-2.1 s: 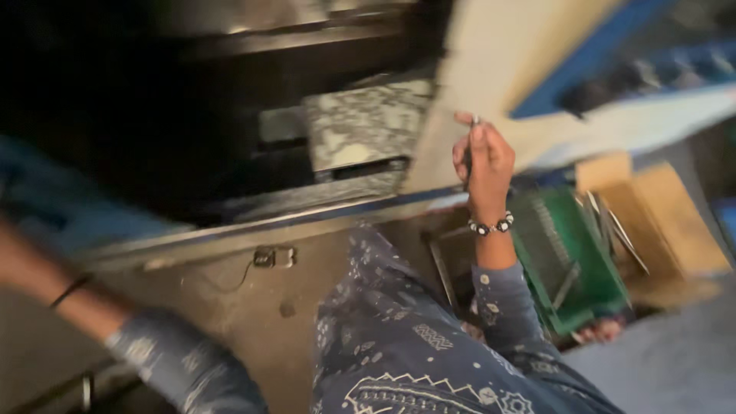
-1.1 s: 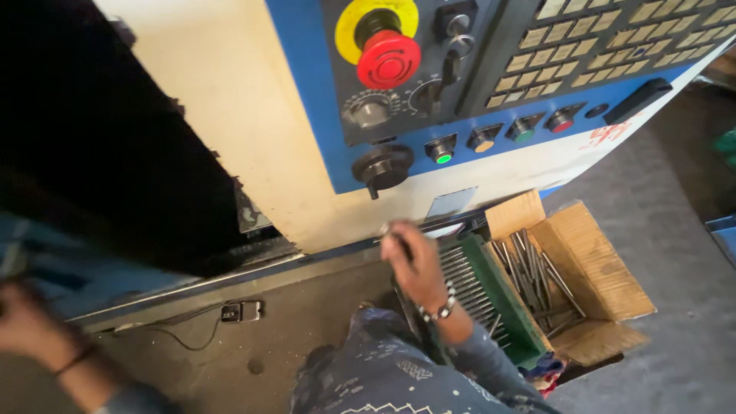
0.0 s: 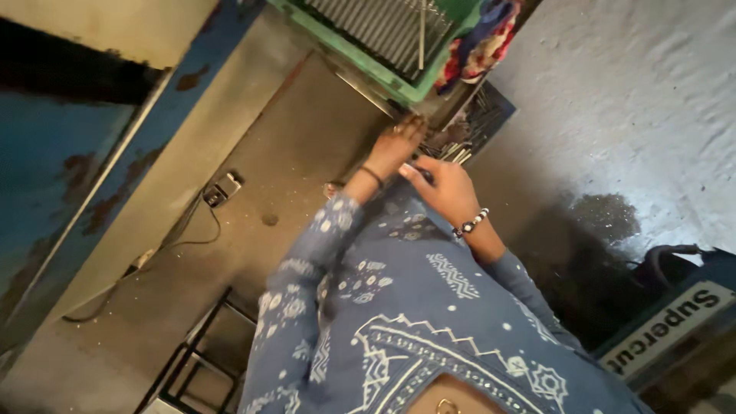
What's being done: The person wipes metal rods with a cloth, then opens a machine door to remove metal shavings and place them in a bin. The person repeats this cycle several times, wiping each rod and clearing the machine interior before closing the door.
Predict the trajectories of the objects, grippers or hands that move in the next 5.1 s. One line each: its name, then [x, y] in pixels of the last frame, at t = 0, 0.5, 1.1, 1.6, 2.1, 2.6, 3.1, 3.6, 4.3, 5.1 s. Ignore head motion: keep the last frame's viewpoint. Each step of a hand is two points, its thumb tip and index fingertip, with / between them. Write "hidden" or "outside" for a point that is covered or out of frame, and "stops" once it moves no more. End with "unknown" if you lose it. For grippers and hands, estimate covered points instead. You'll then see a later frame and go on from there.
machined steel rod: [421, 173] [493, 129] [480, 133] [466, 140] [518, 65] [402, 160] [333, 346] outside outside outside
small flat metal gauge: hidden hidden [431, 117] [437, 112] [438, 99] hidden hidden hidden hidden hidden
left hand: [421, 138]/[436, 111] [442, 125]/[461, 76] [434, 116]/[433, 102] [438, 116]/[437, 101] [441, 103]/[446, 90] [383, 169]/[374, 159] [339, 351]/[322, 355] outside outside outside
right hand: [403, 171]/[412, 171] [473, 115]/[478, 116] [455, 111]/[452, 124] [443, 115]/[438, 129] [504, 30]/[498, 39] [393, 164]/[383, 163] [332, 346]/[334, 343] outside outside outside

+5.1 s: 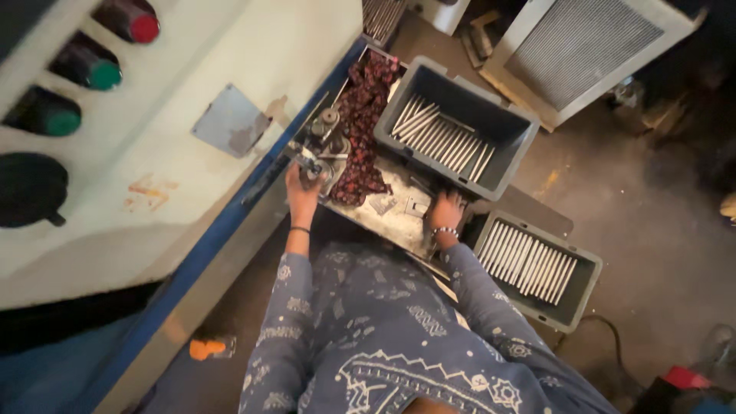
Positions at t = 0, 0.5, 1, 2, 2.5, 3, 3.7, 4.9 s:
machined steel rod: [443, 201] [390, 217] [442, 246] [415, 235] [411, 230] [416, 222] [463, 225] [401, 229]
U-shaped metal snap gauge: [416, 207] [416, 207] [416, 207] [406, 225] [405, 217] [411, 215] [406, 223] hidden
left hand: [330, 165]/[297, 146] [345, 184]/[344, 181] [406, 249]/[413, 223] [412, 226]/[412, 219] [418, 212]/[410, 205] [415, 213]/[417, 206] [413, 223]/[418, 215] [387, 218]/[390, 206]
right hand: [433, 188]/[442, 173] [382, 219]/[387, 200] [435, 245]/[434, 246] [410, 222]/[401, 231] [408, 213]/[404, 227] [420, 209]/[412, 222] [453, 204]/[454, 222] [402, 216]/[393, 232]

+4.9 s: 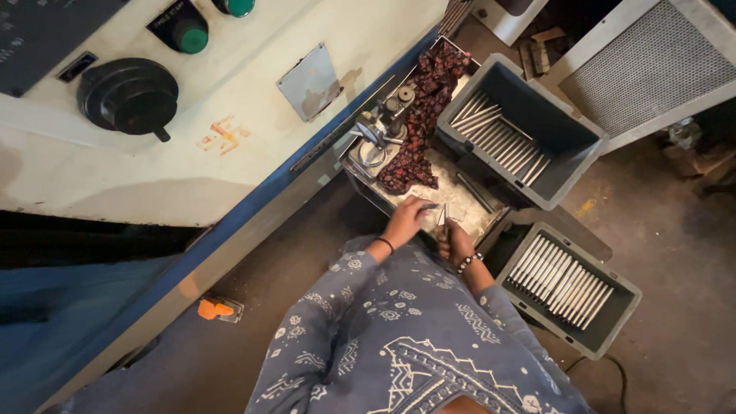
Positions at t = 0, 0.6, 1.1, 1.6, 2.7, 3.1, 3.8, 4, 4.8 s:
machined steel rod: [442, 224] [443, 231] [443, 227] [499, 185] [591, 254] [566, 275] hidden hidden hidden
steel rod: hidden hidden hidden hidden hidden hidden hidden [544, 171] [494, 172]
U-shaped metal snap gauge: [427, 207] [437, 213] [439, 206] [451, 172] [430, 193] [430, 198] [431, 207] stops
left hand: [432, 210]/[437, 199] [444, 211]/[447, 205] [443, 204]/[449, 197] [448, 182]/[452, 170] [439, 197]/[448, 186] [422, 194]/[439, 179] [391, 162]/[372, 148] [398, 159]/[375, 139] [432, 185]/[426, 154]
right hand: [445, 211]/[433, 225] [438, 214]/[429, 223] [441, 206]/[436, 227] [497, 186]/[484, 199] [597, 239]/[591, 241] [558, 261]/[567, 271] [578, 241]/[593, 234] [551, 165]/[558, 156] [485, 167]/[484, 155]

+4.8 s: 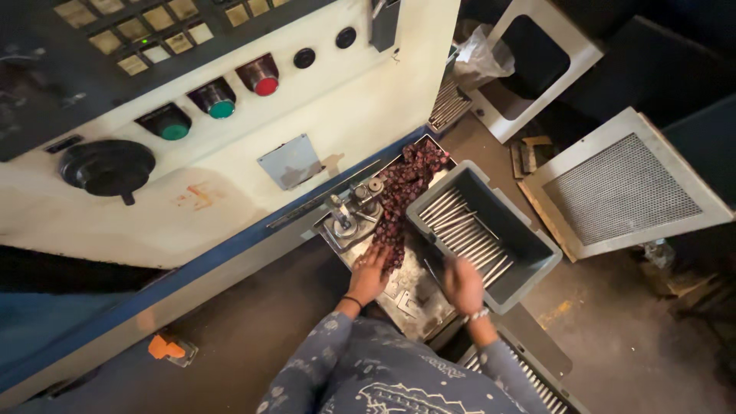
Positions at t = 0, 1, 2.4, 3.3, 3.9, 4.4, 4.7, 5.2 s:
steel rod: [451, 267] [383, 267] outside outside outside outside [4, 276] [17, 271]
blue sliding door with grid windows: [46, 322] [46, 322] [46, 322] outside outside outside outside outside
left hand: [394, 268]/[392, 238] [144, 319]/[143, 312] outside outside outside outside outside outside
right hand: [443, 261]/[443, 250] [371, 265]/[367, 259] outside outside outside outside outside outside

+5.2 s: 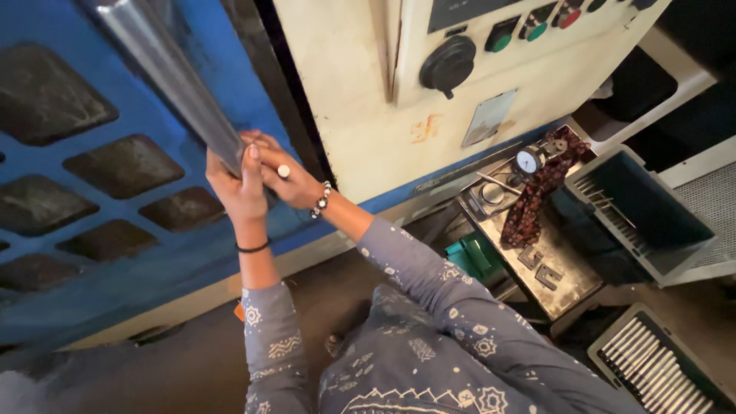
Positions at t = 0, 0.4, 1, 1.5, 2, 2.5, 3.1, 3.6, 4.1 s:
steel rod: [283, 173] [283, 169] [279, 172] [283, 172] [292, 172] [300, 183] [282, 205] [254, 231] [171, 250]
blue sliding door with grid windows: [121, 161] [119, 167] [122, 161] [122, 158] [108, 171] [87, 170] [13, 95] [15, 141] outside
left hand: [252, 147]/[247, 140] [251, 143]/[246, 137] [249, 145]/[244, 138] [251, 145]/[248, 137] [261, 144]/[257, 135] [265, 155]/[260, 143] [261, 174]/[259, 158] [226, 202]/[219, 189] [133, 224]/[122, 218]
right hand: [255, 165]/[237, 150] [256, 164]/[235, 145] [252, 167]/[231, 146] [256, 163]/[238, 143] [268, 160]/[255, 140] [275, 168]/[262, 149] [262, 183]/[241, 168] [224, 215]/[204, 196] [145, 254]/[115, 230]

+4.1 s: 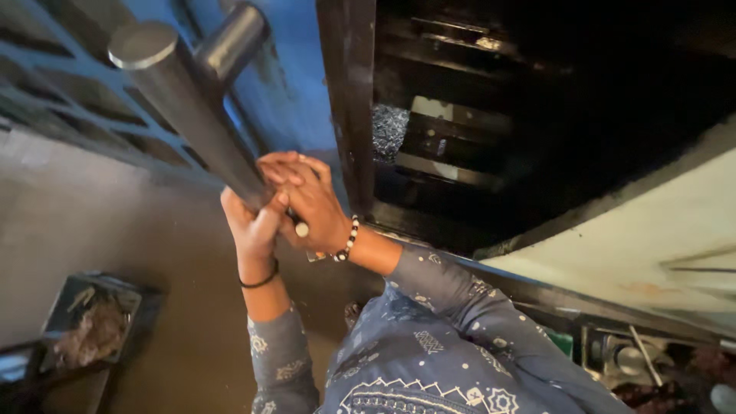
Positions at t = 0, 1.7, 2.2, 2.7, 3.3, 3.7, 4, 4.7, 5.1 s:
steel rod: [298, 224] [392, 180] [370, 171] [485, 181] [538, 198] [545, 198] [544, 197] [493, 223] [491, 219]
blue sliding door with grid windows: [149, 98] [253, 207] [278, 222] [360, 214] [389, 206] [390, 205] [380, 209] [361, 164] [360, 167]
left hand: [286, 192]/[281, 180] [372, 168]/[346, 119] unknown
right hand: [275, 212]/[266, 174] [367, 166]/[350, 117] [355, 144]/[342, 107] [473, 171]/[441, 133] [536, 185]/[498, 148] [548, 170]/[503, 166] [533, 174]/[505, 147] [483, 204]/[483, 158] [481, 202]/[481, 157]

